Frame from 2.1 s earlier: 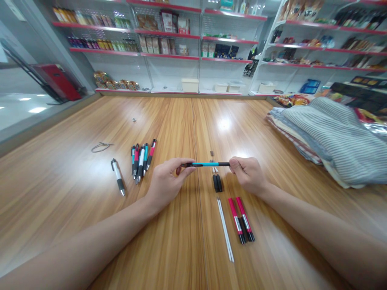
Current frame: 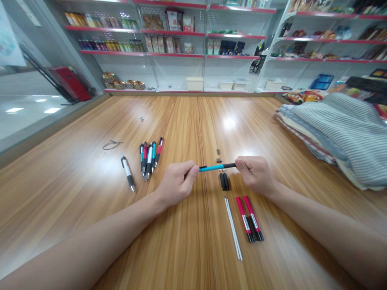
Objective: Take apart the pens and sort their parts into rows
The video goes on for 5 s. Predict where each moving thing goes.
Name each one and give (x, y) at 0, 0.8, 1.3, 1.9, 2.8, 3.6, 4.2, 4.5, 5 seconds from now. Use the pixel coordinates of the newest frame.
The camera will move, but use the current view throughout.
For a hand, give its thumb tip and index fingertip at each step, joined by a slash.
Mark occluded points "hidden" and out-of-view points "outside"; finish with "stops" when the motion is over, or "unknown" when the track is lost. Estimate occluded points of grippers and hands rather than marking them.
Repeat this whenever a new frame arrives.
left hand: (199, 169)/(189, 180) (204, 171)/(200, 171) (203, 171)/(200, 169) (202, 170)/(198, 168) (204, 171)/(199, 171) (202, 170)/(200, 171) (200, 167)/(195, 177) (201, 170)/(197, 173) (200, 167)/(196, 177)
right hand: (236, 163)/(247, 174) (231, 168)/(234, 172) (230, 170)/(239, 178) (231, 170)/(236, 179) (233, 169)/(243, 179) (236, 164)/(247, 178) stops

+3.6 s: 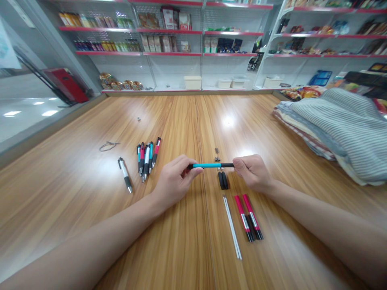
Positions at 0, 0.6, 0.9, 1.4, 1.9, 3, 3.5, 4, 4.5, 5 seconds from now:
left hand: (200, 170)/(198, 170) (198, 166)/(193, 177) (199, 169)/(195, 173) (198, 167)/(194, 177) (195, 165)/(189, 178) (195, 163)/(191, 174) (196, 165)/(194, 165) (197, 167)/(194, 165) (199, 172)/(186, 185) (195, 165)/(188, 182)
right hand: (234, 163)/(246, 176) (234, 163)/(244, 175) (233, 164)/(244, 175) (233, 163)/(244, 175) (232, 166)/(237, 174) (232, 162)/(234, 168) (233, 163)/(235, 171) (236, 162)/(241, 175) (236, 162)/(240, 174) (235, 165)/(235, 171)

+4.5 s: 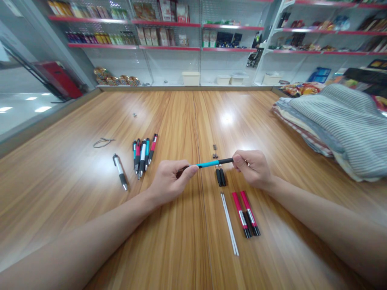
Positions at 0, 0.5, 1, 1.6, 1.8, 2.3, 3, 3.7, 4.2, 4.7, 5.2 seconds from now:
teal pen barrel: (206, 164) (205, 164) (201, 163) (200, 163) (200, 163) (201, 162) (201, 163) (202, 183) (195, 173) (188, 169) (186, 178)
black pen grip: (226, 161) (224, 161) (220, 161) (219, 162) (218, 162) (219, 161) (220, 160) (213, 173) (201, 162) (193, 154) (193, 153)
left hand: (196, 168)/(183, 182) (192, 162)/(186, 179) (188, 159)/(182, 176) (188, 161)/(181, 179) (187, 160)/(180, 178) (189, 160)/(182, 177) (189, 160)/(185, 176) (205, 189)/(217, 166) (204, 175)/(210, 172) (197, 162)/(203, 171) (196, 164)/(209, 159)
right hand: (234, 158)/(238, 171) (233, 161)/(233, 168) (230, 162)/(225, 163) (227, 163)/(224, 162) (226, 163)/(223, 162) (229, 163)/(229, 168) (229, 163)/(226, 162) (225, 168)/(221, 165) (226, 166)/(222, 162) (227, 164)/(221, 161) (221, 174)/(218, 170)

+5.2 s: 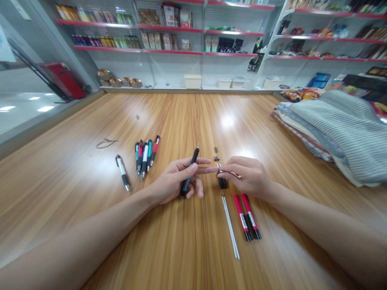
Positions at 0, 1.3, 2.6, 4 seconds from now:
right hand: (222, 177)/(219, 172) (222, 176)/(219, 173) (228, 160)/(227, 158) (227, 160)/(224, 160)

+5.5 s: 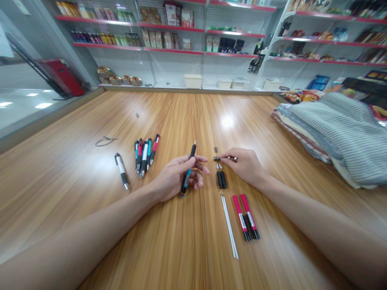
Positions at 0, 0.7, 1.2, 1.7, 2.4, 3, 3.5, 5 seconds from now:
teal pen barrel: (187, 176) (189, 173) (206, 183) (208, 178) (206, 180) (206, 178) (206, 177) (178, 202)
black pen grip: (193, 151) (192, 149) (218, 176) (221, 176) (221, 177) (222, 175) (219, 175) (223, 169)
left hand: (197, 159)/(207, 161) (196, 156)/(199, 164) (213, 188)/(217, 186) (207, 183)/(207, 180) (208, 182)/(200, 190) (208, 182)/(204, 188) (207, 181)/(203, 186) (210, 183)/(211, 188)
right hand: (223, 158)/(220, 158) (225, 158)/(224, 156) (221, 183)/(215, 172) (223, 179)/(222, 179) (221, 181)/(221, 178) (222, 180)/(222, 175) (222, 178)/(223, 178) (225, 170)/(220, 166)

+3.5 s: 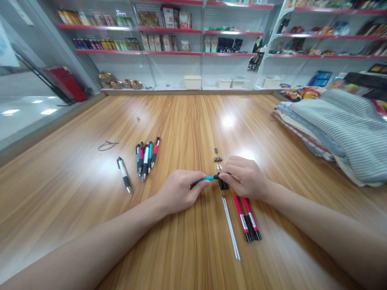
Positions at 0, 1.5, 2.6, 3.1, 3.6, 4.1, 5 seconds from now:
teal pen barrel: (207, 179) (179, 204) (174, 206) stops
black pen grip: (220, 176) (223, 170) (229, 160) (221, 175) (231, 162) (234, 164) (234, 171)
white ink refill with spring: hidden (208, 179) (203, 175) (198, 168) stops
left hand: (208, 183)/(204, 188) (210, 184)/(211, 189) (206, 173)/(210, 180) (207, 167)/(209, 178) (207, 168)/(213, 179) (207, 169)/(212, 179) (206, 169)/(209, 178)
right hand: (222, 179)/(224, 179) (225, 171)/(220, 167) (227, 162)/(224, 160) (220, 180)/(214, 175) (226, 166)/(223, 163) (232, 170)/(230, 165) (235, 178)/(230, 166)

